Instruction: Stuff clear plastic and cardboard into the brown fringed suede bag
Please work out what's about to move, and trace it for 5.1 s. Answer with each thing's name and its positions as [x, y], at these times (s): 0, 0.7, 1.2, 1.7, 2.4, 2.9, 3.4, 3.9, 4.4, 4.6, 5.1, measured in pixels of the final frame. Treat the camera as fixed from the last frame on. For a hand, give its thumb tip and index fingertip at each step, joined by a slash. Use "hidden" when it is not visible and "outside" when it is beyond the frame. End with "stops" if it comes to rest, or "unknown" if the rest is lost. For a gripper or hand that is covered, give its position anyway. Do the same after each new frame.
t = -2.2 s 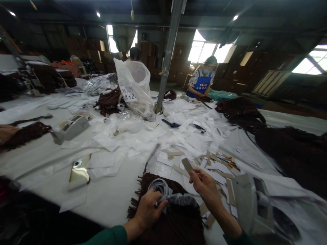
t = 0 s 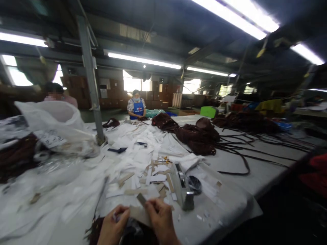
small cardboard strip: [143, 201] [129, 209] [135, 211] [130, 226] [121, 216] [122, 229] [118, 217] [113, 222] [106, 223] [107, 228] [104, 232]
coiled strap in clear plastic: hidden [123, 227] [125, 219] [126, 218] [129, 217] [126, 217] [121, 221] [111, 233] [109, 235] [109, 236] [112, 242]
right hand: [146, 200]/[145, 206] [130, 210]/[130, 208] [135, 215]/[139, 220] [131, 228]/[130, 238] [120, 217]/[121, 229] [119, 243]/[125, 225] [125, 212]/[122, 210] [117, 234]/[111, 217] [107, 237]/[106, 232] [110, 236]/[104, 225] [113, 223]/[110, 218]

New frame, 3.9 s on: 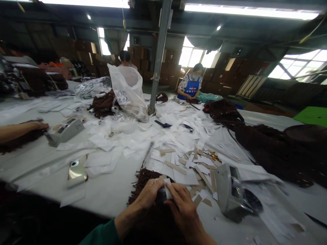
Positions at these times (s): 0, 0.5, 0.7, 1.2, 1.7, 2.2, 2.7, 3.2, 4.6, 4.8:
small cardboard strip: [166, 187] [159, 183] [159, 187] [158, 189] [159, 191] [155, 191] [156, 192] [158, 191] [160, 196] [169, 195]
coiled strap in clear plastic: [163, 194] [160, 194] [160, 194] [164, 202] [155, 198] [165, 196] [166, 198] [168, 197] [172, 197] [177, 192]
piece of clear tape: hidden hidden hidden hidden hidden hidden [241, 201] [246, 221] hidden hidden
left hand: [165, 178]/[163, 189] [159, 176]/[157, 188] [159, 177]/[160, 190] [162, 193]/[163, 199] [157, 187]/[160, 192] [159, 190]/[159, 189] [159, 190]/[158, 189] [161, 189]/[159, 187] [165, 187]/[163, 197] [169, 186]/[167, 196]
right hand: [168, 199]/[166, 184] [160, 195]/[158, 190] [160, 195]/[157, 183] [166, 188]/[163, 182] [167, 194]/[156, 189] [232, 196]/[229, 188] [243, 200]/[240, 203] [249, 221]/[246, 225] [166, 193]/[169, 213] [168, 195]/[173, 212]

